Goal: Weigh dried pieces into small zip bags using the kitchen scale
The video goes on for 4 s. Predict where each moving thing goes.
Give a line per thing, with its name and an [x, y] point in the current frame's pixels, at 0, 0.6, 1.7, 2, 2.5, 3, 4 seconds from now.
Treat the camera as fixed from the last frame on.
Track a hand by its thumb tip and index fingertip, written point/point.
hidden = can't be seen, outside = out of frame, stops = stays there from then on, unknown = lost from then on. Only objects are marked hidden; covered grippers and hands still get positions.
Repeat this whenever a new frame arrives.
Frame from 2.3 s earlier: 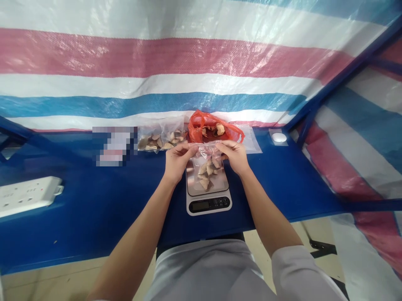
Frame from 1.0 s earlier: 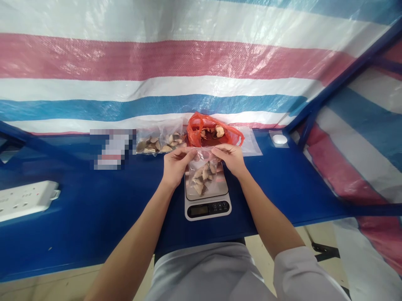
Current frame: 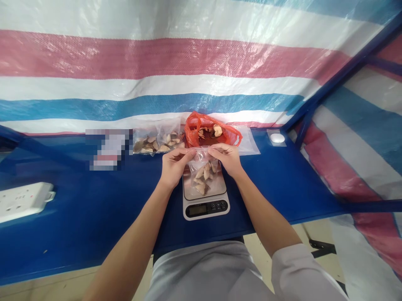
left hand: [196, 152]/[194, 155] [199, 153]/[197, 152] [199, 154]/[196, 152] [203, 154]/[201, 151] [207, 151]/[204, 150] [206, 153]/[204, 154] [207, 154]/[205, 154]

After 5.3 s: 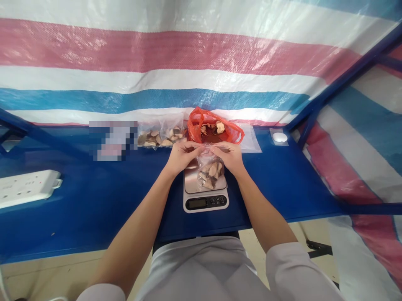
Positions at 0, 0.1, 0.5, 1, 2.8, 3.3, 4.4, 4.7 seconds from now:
clear zip bag filled with dried pieces: [210, 168] [210, 168] [210, 166] [206, 164] [146, 124] [151, 127] [152, 131] [152, 131]
left hand: [207, 149]/[205, 148] [206, 149]/[204, 148] [202, 146]/[201, 148] [200, 144]/[201, 147] [150, 142]/[153, 126] [153, 140]/[160, 128] [176, 159]/[176, 147] [179, 163]/[179, 151]

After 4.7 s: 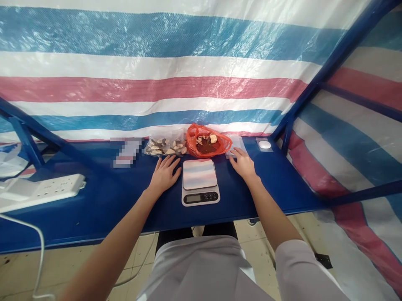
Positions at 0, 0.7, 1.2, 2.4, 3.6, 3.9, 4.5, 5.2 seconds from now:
empty clear zip bag: [237, 145] [237, 145] [237, 145] [237, 147] [236, 149] [238, 152] [210, 155] [205, 151]
left hand: [179, 168]/[180, 159] [181, 169]/[181, 159] [181, 170]/[181, 159] [181, 169]/[181, 160] [181, 169]/[180, 160] [178, 167]/[179, 159] [204, 149]/[204, 156] [198, 146]/[197, 147]
right hand: [231, 157]/[229, 151] [229, 159]/[228, 154] [230, 158]/[228, 156] [227, 155]/[226, 153] [240, 145]/[239, 146] [244, 143]/[244, 144] [217, 140]/[218, 143] [213, 143]/[212, 145]

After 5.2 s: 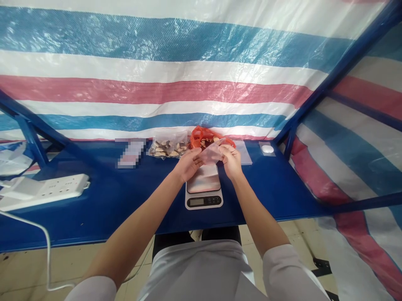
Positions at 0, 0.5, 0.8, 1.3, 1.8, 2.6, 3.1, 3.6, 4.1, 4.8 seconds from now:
empty clear zip bag: [210, 155] [205, 156] [192, 158] [190, 162] [194, 161] [196, 163] [197, 164] [199, 162] stops
left hand: [203, 149]/[201, 150] [201, 152]/[198, 141] [194, 156]/[196, 145] [194, 153]/[195, 151] [201, 147]/[197, 156] [199, 156]/[197, 160] [194, 157]/[191, 156] [207, 168]/[194, 140] [205, 164]/[199, 146] [205, 167]/[198, 145]
right hand: [219, 147]/[217, 149] [219, 143]/[212, 147] [205, 147]/[205, 146] [204, 152]/[202, 153] [200, 156]/[197, 157] [202, 155]/[200, 157] [207, 155]/[206, 158] [202, 153]/[201, 156] [203, 151]/[201, 151] [197, 154]/[196, 157]

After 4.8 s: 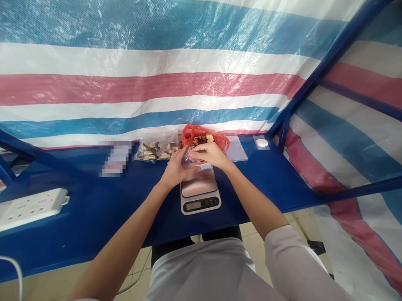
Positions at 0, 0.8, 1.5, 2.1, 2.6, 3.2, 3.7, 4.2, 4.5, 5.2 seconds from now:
empty clear zip bag: [190, 161] [187, 150] [188, 151] [188, 152] [188, 152] [188, 153] [187, 153] [187, 154] stops
pale dried pieces: [210, 138] [209, 138] [209, 138] [206, 140] [204, 143] [203, 142] [201, 144] [200, 139] [193, 142] [189, 148]
left hand: [199, 168]/[190, 145] [196, 150]/[189, 139] [196, 152]/[190, 140] [196, 152]/[190, 141] [196, 152]/[190, 141] [196, 152]/[191, 142] [195, 153]/[191, 142] [196, 154]/[190, 141] stops
right hand: [190, 155]/[189, 159] [207, 141]/[203, 140] [210, 140]/[205, 136] [205, 139]/[205, 140] [203, 144]/[201, 139] [204, 145]/[200, 140] [201, 147]/[198, 141] [201, 141]/[196, 134] [196, 145]/[188, 139] [194, 151]/[185, 148]

